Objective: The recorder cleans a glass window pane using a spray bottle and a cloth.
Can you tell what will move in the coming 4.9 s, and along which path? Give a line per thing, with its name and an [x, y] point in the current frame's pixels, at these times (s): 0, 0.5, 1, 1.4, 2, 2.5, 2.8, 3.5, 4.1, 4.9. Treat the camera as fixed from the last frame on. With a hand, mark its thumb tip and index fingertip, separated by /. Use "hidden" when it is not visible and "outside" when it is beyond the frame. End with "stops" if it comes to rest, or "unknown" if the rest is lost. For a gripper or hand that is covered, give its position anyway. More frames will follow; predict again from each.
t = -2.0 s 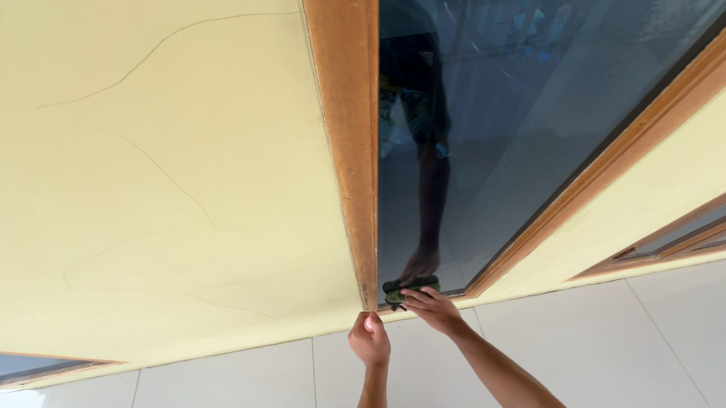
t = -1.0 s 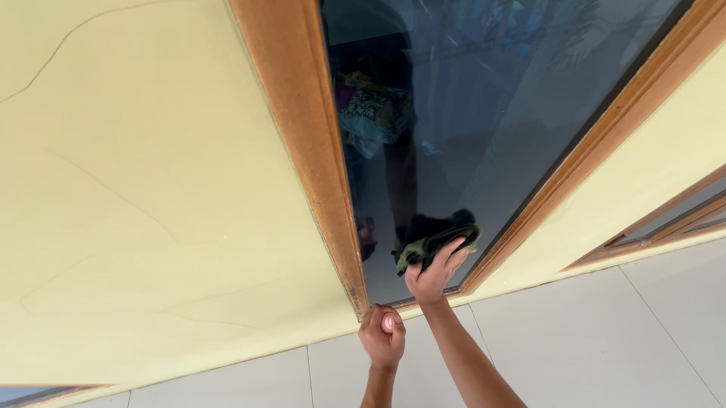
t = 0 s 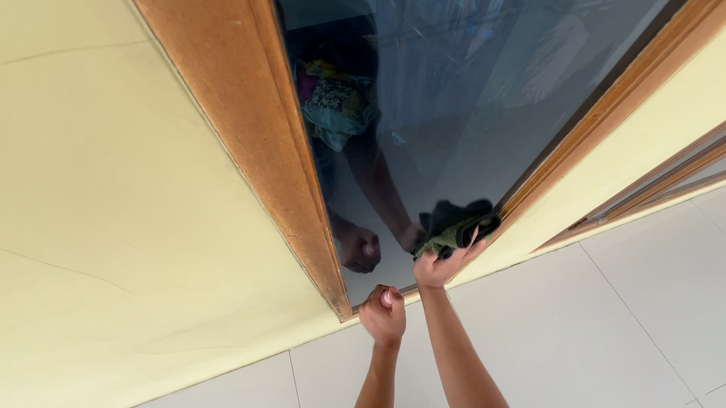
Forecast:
olive green cloth: [458, 232] [426, 269] [370, 294] [422, 263] [411, 276] [442, 262] [434, 281] [358, 290] [391, 282] [461, 224]
small spray bottle with pink top: [387, 301] [370, 316] [346, 332] [352, 325] [372, 315] [380, 313] [378, 322] [335, 327] [340, 326] [399, 284]
left hand: [394, 287]/[394, 295] [375, 303]/[375, 313] [348, 316]/[353, 330] [354, 310]/[360, 325] [376, 301]/[379, 316] [384, 298]/[388, 310] [378, 310]/[386, 327] [331, 312]/[346, 321] [341, 312]/[354, 315] [416, 263]/[411, 272]
right hand: [430, 247]/[469, 226] [427, 268]/[434, 264] [388, 281]/[376, 283] [423, 266]/[435, 262] [417, 270]/[419, 269] [427, 268]/[461, 255] [436, 282]/[444, 286] [346, 298]/[354, 283] [390, 299]/[367, 284] [449, 243]/[476, 208]

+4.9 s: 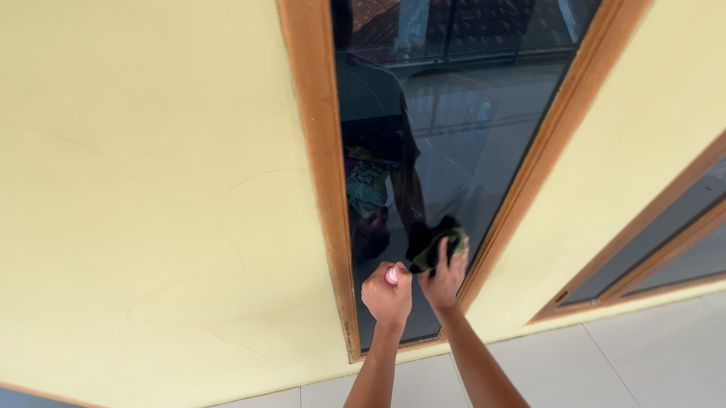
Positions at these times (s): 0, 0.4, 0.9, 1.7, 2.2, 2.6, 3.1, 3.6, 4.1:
olive green cloth: [439, 248] [440, 336] [468, 314] [442, 317] [450, 335] [446, 331] [446, 357] [441, 325] [449, 320]
small spray bottle with pink top: [392, 278] [416, 283] [411, 303] [396, 311] [394, 309] [388, 297] [386, 296] [406, 321] [418, 316]
left hand: [403, 263]/[401, 272] [427, 271]/[421, 279] [434, 292]/[428, 308] [423, 320]/[410, 313] [423, 325]/[407, 311] [415, 315]/[402, 301] [406, 301]/[399, 299] [433, 323]/[417, 318] [443, 309]/[437, 321]
right hand: [432, 262]/[448, 236] [450, 328]/[452, 310] [497, 298]/[480, 277] [464, 297]/[468, 267] [480, 290]/[482, 269] [497, 296]/[499, 285] [441, 321]/[443, 322] [453, 293]/[450, 286] [465, 304]/[445, 301]

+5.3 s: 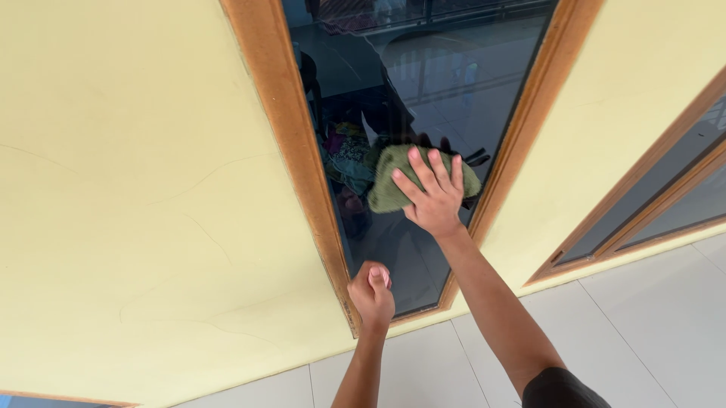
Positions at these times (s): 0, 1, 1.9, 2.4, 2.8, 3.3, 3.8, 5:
olive green cloth: [420, 179] [429, 248] [401, 293] [446, 256] [372, 324] [424, 303] [422, 292] [661, 328]
small spray bottle with pink top: [380, 280] [378, 293] [363, 319] [377, 321] [357, 332] [348, 343] [355, 336] [621, 298]
left hand: [375, 264]/[387, 278] [374, 277]/[385, 292] [358, 307]/[372, 319] [371, 307]/[384, 320] [354, 320]/[364, 333] [344, 330]/[356, 347] [350, 322]/[361, 336] [621, 275]/[625, 299]
right hand: [407, 189]/[391, 170] [413, 264]/[401, 253] [388, 300]/[372, 301] [425, 268]/[457, 255] [390, 308]/[374, 301] [437, 295]/[421, 292] [433, 282]/[428, 279] [718, 320]/[673, 314]

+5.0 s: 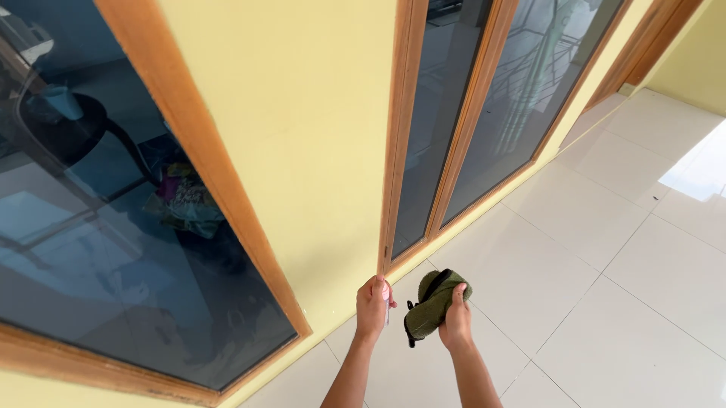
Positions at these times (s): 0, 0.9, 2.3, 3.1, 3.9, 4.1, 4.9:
olive green cloth: [436, 304] [503, 227] [488, 198] [451, 102] [424, 160] [423, 190] [440, 151]
small spray bottle with pink top: [385, 297] [450, 223] [452, 194] [432, 175] [401, 189] [410, 187] [422, 177]
left hand: [380, 276]/[390, 296] [441, 203]/[453, 225] [451, 182]/[452, 194] [427, 165]/[433, 176] [397, 179]/[406, 189] [407, 179]/[411, 186] [416, 168]/[425, 177]
right hand: [466, 284]/[446, 285] [535, 207]/[509, 207] [502, 174]/[485, 186] [441, 119]/[443, 102] [412, 174]/[407, 168] [414, 192]/[403, 199] [429, 158]/[440, 145]

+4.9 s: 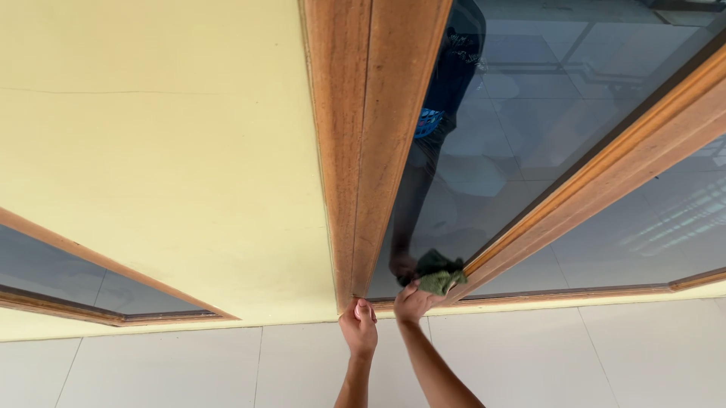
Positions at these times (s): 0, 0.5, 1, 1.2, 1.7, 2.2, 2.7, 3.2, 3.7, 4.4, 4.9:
olive green cloth: [438, 280] [404, 294] [415, 235] [403, 262] [458, 200] [449, 251] [448, 229] [424, 315] [423, 299] [422, 313] [469, 295]
small spray bottle with pink top: [362, 313] [356, 327] [349, 305] [352, 301] [375, 286] [383, 286] [379, 277] [370, 298] [390, 299] [400, 304] [425, 249]
left hand: [362, 297]/[370, 313] [352, 311]/[363, 329] [345, 291]/[358, 301] [352, 286]/[362, 296] [377, 271]/[386, 281] [385, 270]/[393, 280] [380, 262]/[390, 269] [370, 277]/[379, 295] [409, 287]/[402, 291] [420, 289]/[415, 306] [438, 243]/[426, 256]
right hand: [417, 279]/[444, 272] [412, 289]/[411, 296] [391, 244]/[402, 224] [387, 268]/[386, 250] [429, 214]/[424, 197] [440, 250]/[412, 251] [424, 231]/[412, 222] [435, 303]/[430, 291] [441, 274]/[427, 271] [446, 291]/[420, 288] [506, 295]/[485, 272]

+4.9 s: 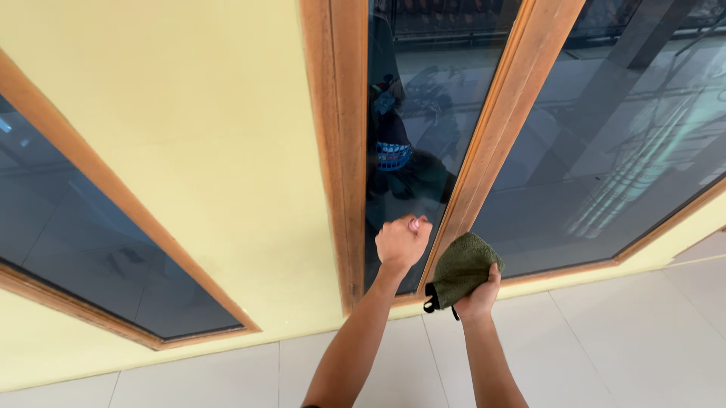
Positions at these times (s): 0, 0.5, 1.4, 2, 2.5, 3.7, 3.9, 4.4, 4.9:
olive green cloth: [462, 271] [463, 270] [500, 132] outside [411, 138] [460, 68] [427, 221] [451, 123] [420, 283]
small spray bottle with pink top: [414, 228] [413, 226] [378, 145] [327, 119] [338, 128] [367, 164] [366, 216] [349, 243] [370, 279]
left hand: [424, 220]/[416, 235] [424, 211]/[419, 218] [391, 126]/[380, 140] [342, 96]/[337, 116] [344, 105]/[343, 120] [375, 145]/[378, 158] [368, 197]/[372, 208] [353, 229]/[358, 235] [372, 267]/[374, 274]
right hand: [494, 264]/[473, 248] [490, 261]/[471, 250] [469, 142]/[516, 118] [380, 12]/outside [394, 159]/[380, 142] [425, 86]/[422, 42] [400, 229]/[390, 215] [414, 140]/[423, 114] [400, 291]/[386, 285]

